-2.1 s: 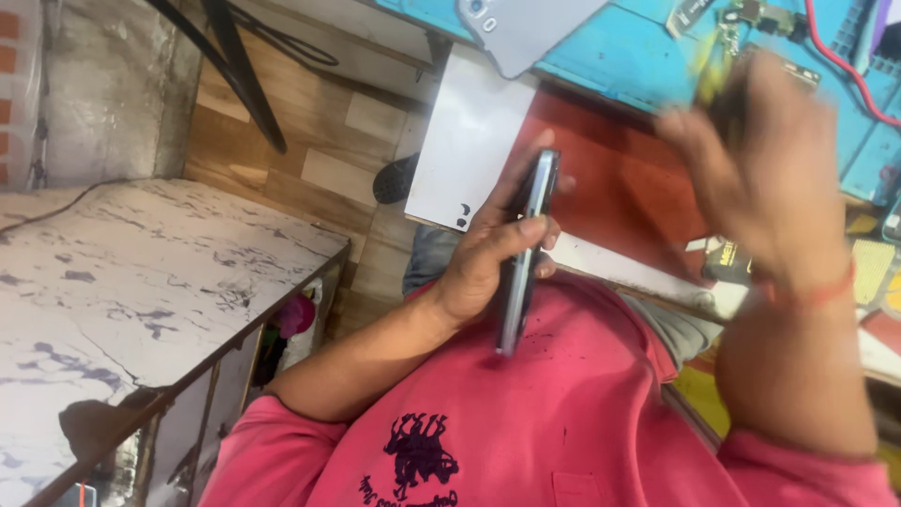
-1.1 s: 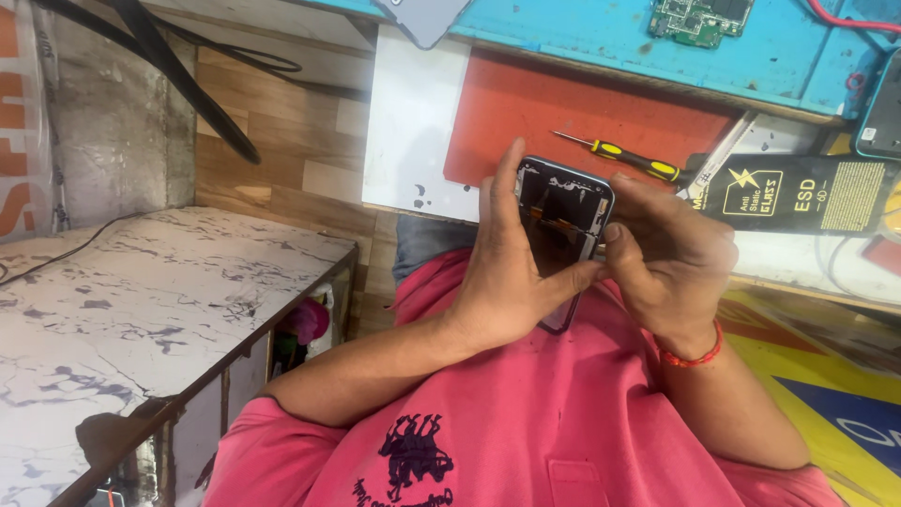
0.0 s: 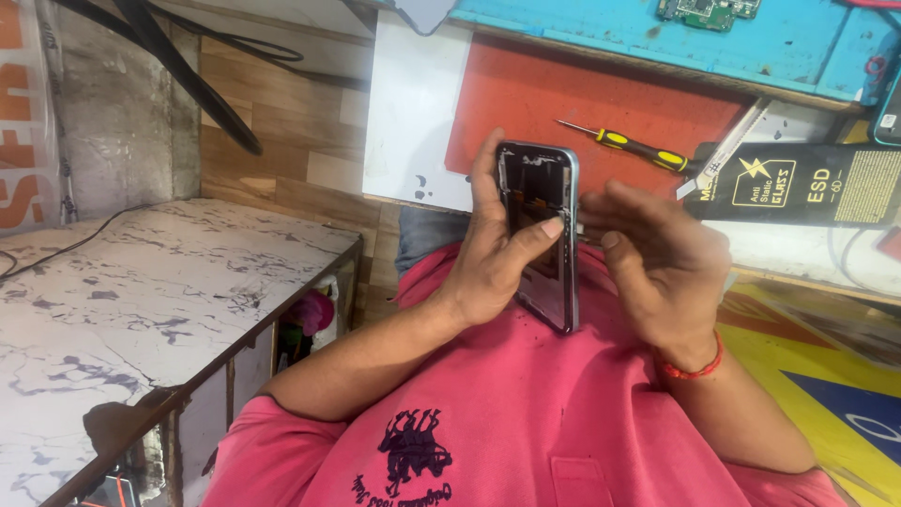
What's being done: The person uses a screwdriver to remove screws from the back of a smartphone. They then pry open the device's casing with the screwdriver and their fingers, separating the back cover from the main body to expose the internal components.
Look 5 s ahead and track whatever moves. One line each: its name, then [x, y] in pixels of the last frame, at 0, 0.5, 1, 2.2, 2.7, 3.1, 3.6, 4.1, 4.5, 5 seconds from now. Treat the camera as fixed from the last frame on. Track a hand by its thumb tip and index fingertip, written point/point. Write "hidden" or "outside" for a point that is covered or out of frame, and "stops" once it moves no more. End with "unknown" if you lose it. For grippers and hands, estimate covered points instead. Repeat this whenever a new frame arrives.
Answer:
hollow phone housing frame: [542, 234] [558, 244] [565, 242] [587, 166] [590, 140] [598, 167] [593, 172] [562, 222] [646, 276] [720, 255]
phone body with battery and screen: [541, 262] [553, 272] [558, 270] [547, 209] [555, 177] [557, 197] [523, 208] [516, 255] [520, 248] [498, 239]
phone motherboard section with copper foil: [536, 175] [558, 193] [565, 189] [587, 110] [598, 112] [595, 156] [602, 141] [577, 161] [571, 155] [530, 140]
left hand: [555, 223]/[500, 130] [592, 271]/[510, 142] [598, 272]/[517, 140] [604, 177]/[552, 50] [609, 181]/[582, 38] [580, 223]/[602, 58] [586, 198]/[597, 61] [545, 161]/[622, 175] [522, 152]/[621, 165] [476, 131]/[592, 140]
right hand: [608, 235]/[612, 186] [604, 240]/[614, 180] [609, 245]/[615, 172] [641, 115]/[643, 84] [663, 122]/[654, 113] [640, 197]/[608, 98] [656, 123]/[637, 73] [590, 205]/[610, 114] [625, 238]/[690, 169] [706, 218]/[818, 178]

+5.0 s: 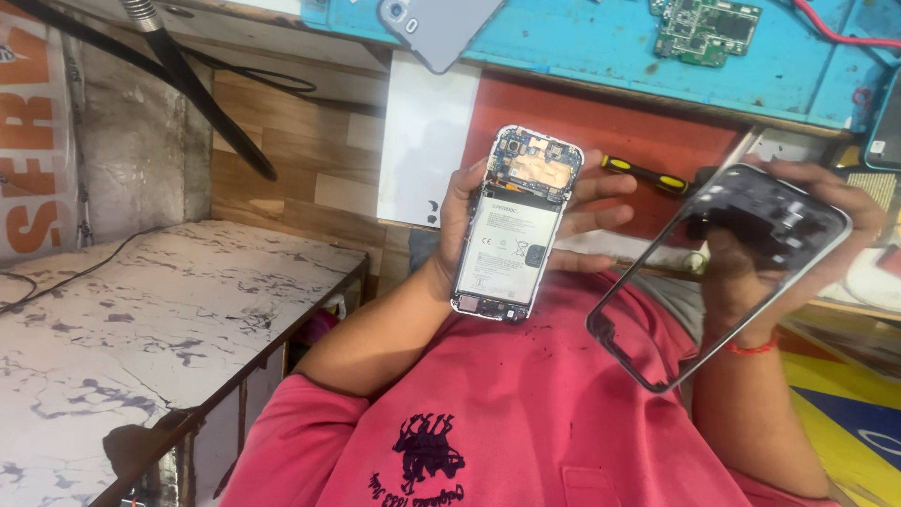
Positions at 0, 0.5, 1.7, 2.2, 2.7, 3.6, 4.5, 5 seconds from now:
hollow phone housing frame: [718, 275] [658, 218] [629, 201] stops
phone body with battery and screen: [504, 256] [471, 256] [537, 254] [536, 257] [556, 199] [586, 216] [605, 194] [615, 194]
phone motherboard section with copper foil: [535, 163] [487, 159] [572, 159] [579, 166] [537, 107] [560, 133] [510, 195] [518, 191]
left hand: [484, 155]/[595, 163] [430, 154]/[536, 137] [525, 171]/[592, 148] [531, 171]/[591, 166] [550, 149]/[497, 69] [522, 148]/[513, 128] [473, 202]/[502, 170] [513, 230]/[516, 153]
right hand: [705, 238]/[811, 200] [670, 215]/[745, 221] [593, 200]/[595, 184] [595, 214]/[621, 194] [571, 234]/[583, 190] [627, 240]/[617, 210] [671, 212]/[644, 195] [685, 216]/[659, 195]

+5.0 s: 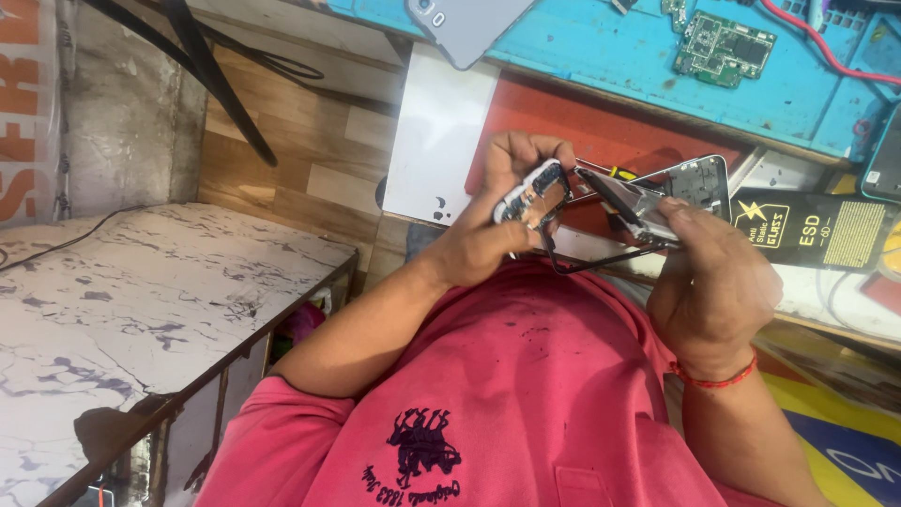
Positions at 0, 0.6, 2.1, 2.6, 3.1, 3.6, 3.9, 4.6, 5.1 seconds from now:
phone body with battery and screen: [629, 206] [633, 192] [625, 168] [625, 168] [625, 168] [625, 168] [625, 168] [625, 168] [634, 174]
phone motherboard section with copper foil: [534, 196] [505, 181] [590, 215] [607, 221] [601, 219] [621, 207] [617, 206] [503, 133] [529, 128]
left hand: [526, 234]/[534, 157] [496, 194]/[518, 129] [538, 197]/[560, 197] [538, 186]/[568, 191] [534, 185]/[564, 197] [559, 211]/[564, 165] [566, 216]/[568, 177] [479, 155]/[466, 118] [548, 200]/[535, 171]
right hand: [698, 232]/[678, 209] [692, 207]/[671, 193] [646, 212]/[640, 175] [657, 222]/[653, 184] [654, 212]/[640, 180] [661, 226]/[668, 186] [651, 219]/[668, 175] [663, 237]/[698, 178] [632, 235]/[660, 151]

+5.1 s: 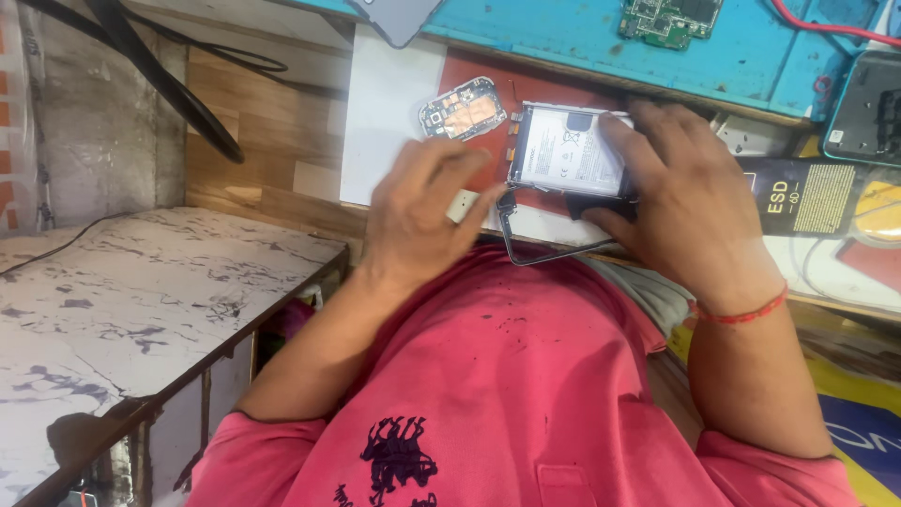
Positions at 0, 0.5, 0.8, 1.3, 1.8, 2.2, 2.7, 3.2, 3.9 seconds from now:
hollow phone housing frame: [587, 215] [587, 215] [590, 182] [586, 192] [594, 191] [567, 113] [505, 66] outside outside
phone body with battery and screen: [580, 152] [591, 158] [754, 106] [845, 186] [827, 191] [805, 200] [745, 171] [707, 171] [535, 172]
left hand: [501, 186]/[484, 157] [514, 202]/[494, 181] [513, 189]/[506, 165] [538, 244]/[548, 170] [525, 197]/[544, 175] [450, 129]/[466, 106] unknown
right hand: [595, 216]/[612, 126] [606, 203]/[655, 113] [713, 198]/[769, 110] [821, 289]/[815, 172] [777, 287]/[799, 162] [770, 290]/[794, 169] [766, 273]/[685, 177] [669, 260]/[667, 193] [593, 227]/[595, 200]

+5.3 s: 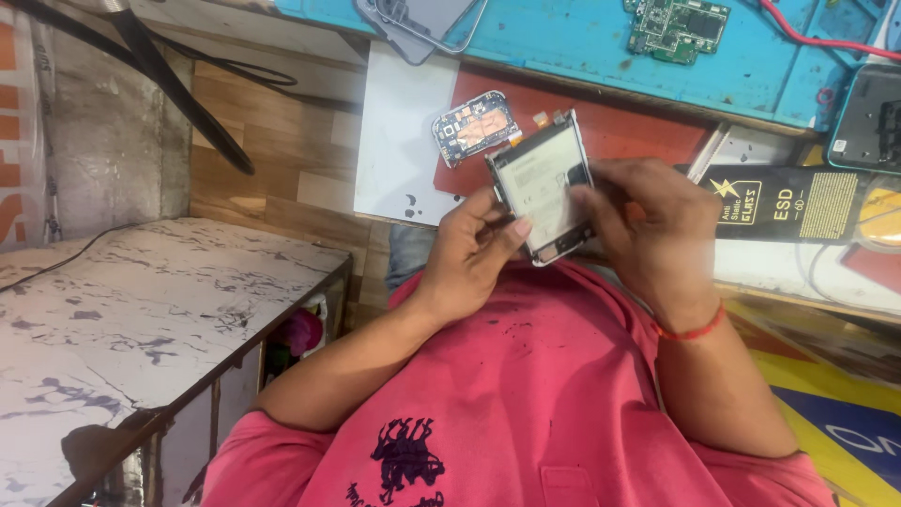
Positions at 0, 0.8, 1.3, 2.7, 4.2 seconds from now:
phone body with battery and screen: [546, 190] [519, 144] [548, 217] [553, 216] [567, 282]
left hand: [523, 221]/[535, 192] [482, 185]/[493, 151] [458, 188]/[579, 154] [450, 184]/[583, 171] [484, 242]/[572, 216]
right hand: [588, 188]/[596, 167] [621, 229]/[646, 210] [581, 217]/[600, 185] [580, 213]/[588, 203] [570, 278]/[579, 246]

